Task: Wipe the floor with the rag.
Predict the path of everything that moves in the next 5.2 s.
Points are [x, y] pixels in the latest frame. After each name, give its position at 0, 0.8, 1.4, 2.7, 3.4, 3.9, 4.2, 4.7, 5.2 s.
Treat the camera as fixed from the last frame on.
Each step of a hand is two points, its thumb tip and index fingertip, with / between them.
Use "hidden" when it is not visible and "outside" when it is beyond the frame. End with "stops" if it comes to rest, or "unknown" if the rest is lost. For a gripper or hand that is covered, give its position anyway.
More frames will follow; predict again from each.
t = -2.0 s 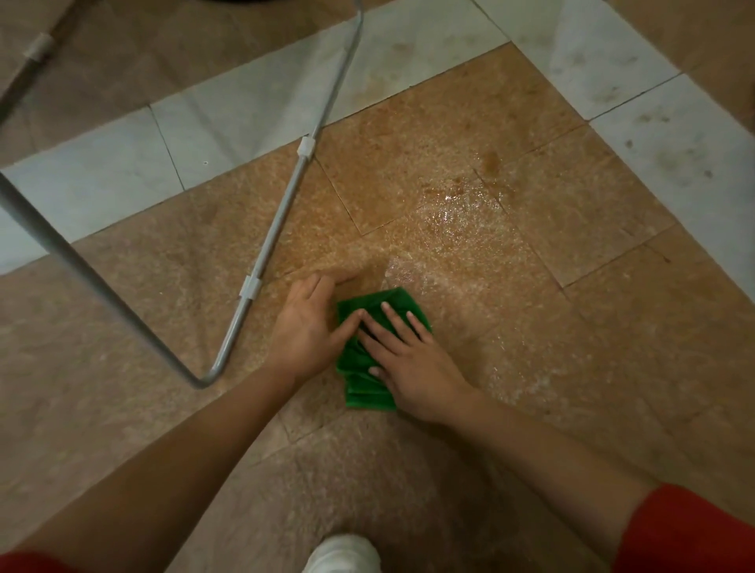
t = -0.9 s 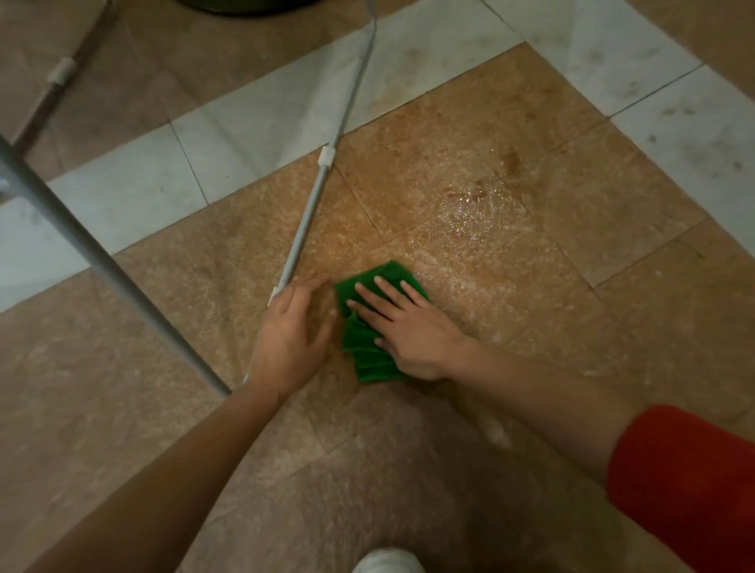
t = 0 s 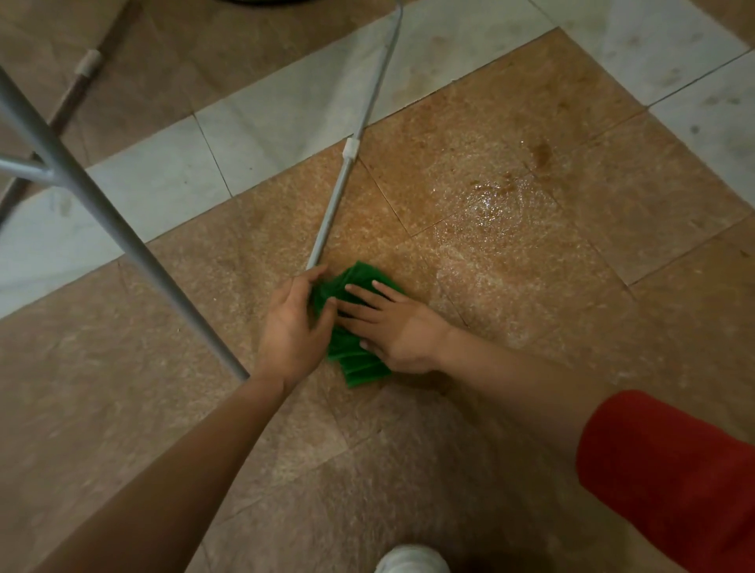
green rag: [357, 321] [366, 323] [419, 308] [496, 291] [516, 306] [542, 255] [532, 232] [511, 222] [485, 220]
left hand: [331, 300]/[325, 267] [347, 303]/[340, 271] [390, 301]/[383, 273] [464, 306]/[466, 269] [500, 282]/[496, 249] [514, 273]/[499, 233] [510, 264]/[492, 224] [471, 266]/[456, 226] [439, 259]/[420, 229]
right hand: [357, 339]/[329, 309] [352, 344]/[340, 305] [406, 329]/[389, 290] [469, 304]/[476, 261] [502, 324]/[494, 277] [526, 270]/[517, 234] [511, 243]/[514, 203] [488, 233]/[489, 193] [463, 231]/[466, 191]

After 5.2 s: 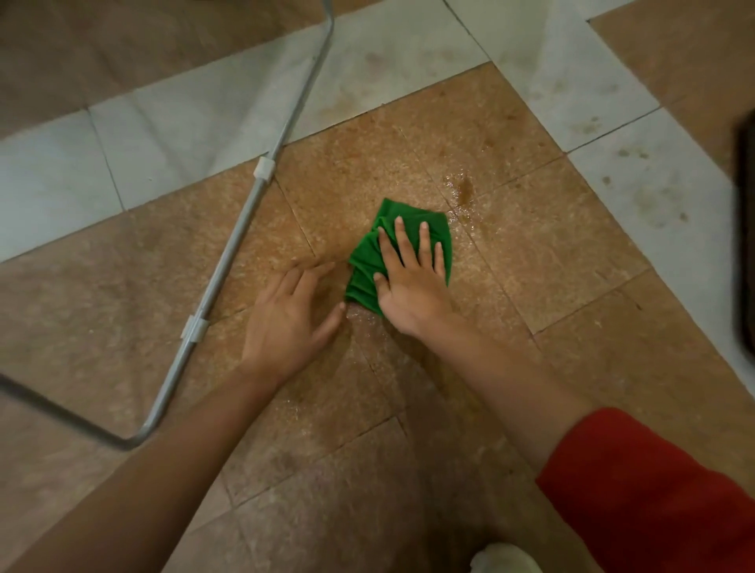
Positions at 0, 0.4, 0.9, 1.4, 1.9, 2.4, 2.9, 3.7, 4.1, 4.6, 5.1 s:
green rag: [401, 258] [386, 254] [353, 236] [324, 226] [298, 223] [293, 256] [306, 279] [387, 256] [411, 241] [424, 223] [462, 208]
left hand: [342, 302]/[329, 265] [316, 301]/[303, 264] [294, 291]/[277, 255] [285, 277]/[263, 238] [266, 277]/[246, 237] [247, 271]/[243, 229] [271, 285]/[258, 248] [354, 265]/[344, 230] [401, 251]/[394, 209] [461, 222]/[449, 181] [499, 206]/[493, 168]
right hand: [377, 268]/[384, 225] [363, 267]/[367, 224] [330, 248]/[333, 207] [299, 238]/[301, 201] [277, 239]/[266, 202] [275, 277]/[261, 240] [293, 299]/[276, 264] [369, 270]/[362, 235] [413, 248]/[403, 212] [483, 234]/[502, 202] [511, 218]/[526, 189]

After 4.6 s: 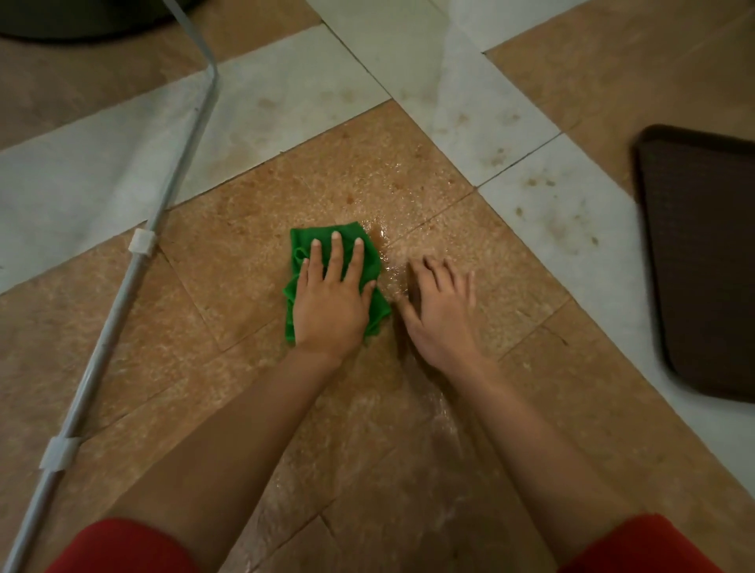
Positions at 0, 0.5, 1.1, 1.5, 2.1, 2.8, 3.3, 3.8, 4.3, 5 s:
green rag: [334, 281] [375, 259] [419, 278] [423, 295] [475, 285] [533, 291] [536, 292] [495, 292] [479, 265] [460, 236]
left hand: [373, 276]/[355, 233] [412, 253]/[402, 213] [453, 292]/[456, 250] [460, 307]/[465, 265] [511, 294]/[512, 251] [573, 314]/[582, 270] [562, 309]/[574, 269] [521, 315]/[524, 279] [507, 279]/[507, 248] [483, 251]/[484, 214]
right hand: [398, 287]/[415, 249] [422, 269]/[436, 235] [455, 269]/[463, 239] [468, 269]/[477, 244] [548, 289]/[552, 258] [572, 274]/[574, 248] [564, 283]/[566, 257] [530, 282]/[520, 258] [500, 256]/[490, 236] [477, 224]/[478, 215]

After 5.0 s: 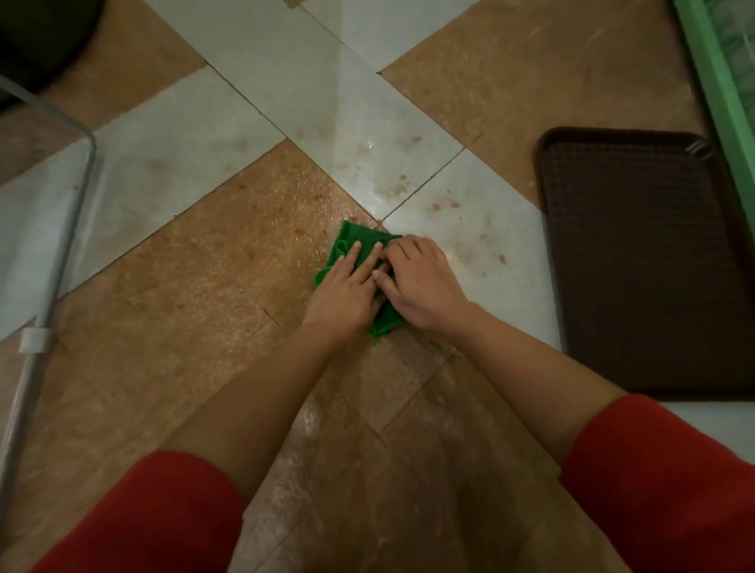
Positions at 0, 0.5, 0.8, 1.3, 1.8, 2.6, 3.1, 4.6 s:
green rag: [365, 276] [346, 282] [354, 286] [343, 247] [337, 257] [346, 275] [350, 293] [270, 258]
left hand: [388, 290]/[387, 250] [370, 293]/[370, 251] [377, 303]/[379, 261] [364, 256]/[363, 217] [371, 267]/[366, 227] [370, 289]/[369, 254] [346, 307]/[334, 272] [210, 309]/[198, 269]
right hand: [374, 267]/[381, 253] [381, 257]/[388, 234] [378, 257]/[382, 233] [382, 258]/[387, 232] [380, 256]/[385, 226] [371, 264]/[375, 233] [362, 281]/[370, 251] [248, 261]/[257, 219]

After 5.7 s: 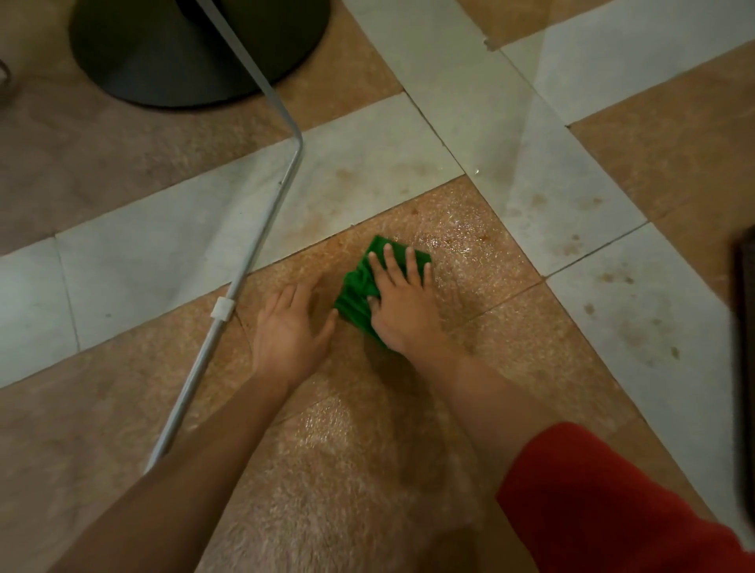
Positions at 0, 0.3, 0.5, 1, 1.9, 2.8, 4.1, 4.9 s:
green rag: [383, 292] [366, 302] [346, 299] [322, 310] [312, 294] [273, 319] [332, 309] [321, 317]
left hand: [333, 309]/[318, 273] [320, 308]/[305, 271] [314, 319]/[299, 283] [290, 324]/[277, 286] [254, 317]/[238, 287] [233, 336]/[212, 302] [283, 308]/[268, 270] [296, 313]/[282, 275]
right hand: [369, 289]/[373, 246] [353, 298]/[355, 254] [324, 299]/[333, 256] [305, 313]/[303, 268] [303, 290]/[298, 247] [256, 317]/[258, 276] [323, 307]/[308, 270] [298, 332]/[292, 283]

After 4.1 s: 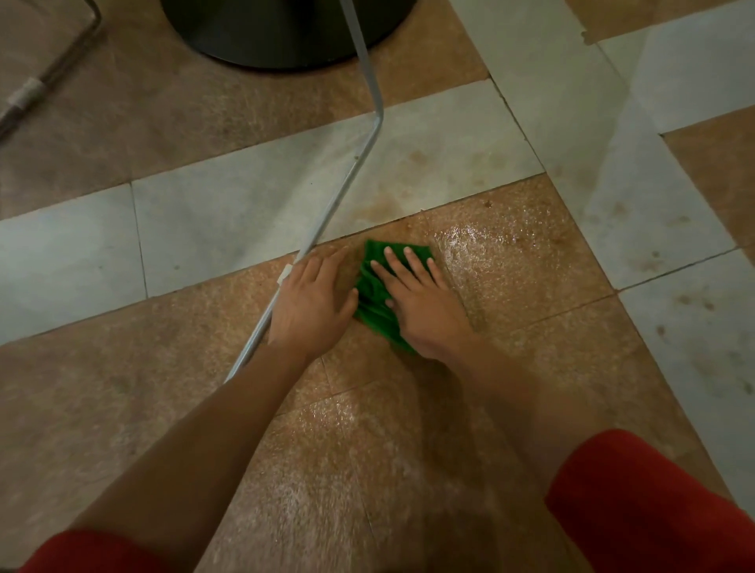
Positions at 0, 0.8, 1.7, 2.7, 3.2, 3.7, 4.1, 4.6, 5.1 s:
green rag: [396, 294] [383, 300] [473, 326] [500, 292] [462, 255] [428, 247] [401, 249] [375, 251] [361, 254]
left hand: [352, 286]/[341, 246] [363, 293]/[354, 252] [449, 298]/[445, 258] [453, 291]/[449, 259] [415, 279]/[410, 248] [378, 274]/[373, 239] [358, 285]/[350, 243] [335, 288]/[322, 244] [344, 286]/[329, 244]
right hand: [388, 291]/[377, 252] [359, 312]/[360, 262] [461, 325]/[470, 285] [487, 278]/[503, 244] [449, 250]/[459, 212] [416, 243]/[423, 205] [393, 245]/[390, 210] [366, 251]/[358, 214] [349, 253]/[341, 215]

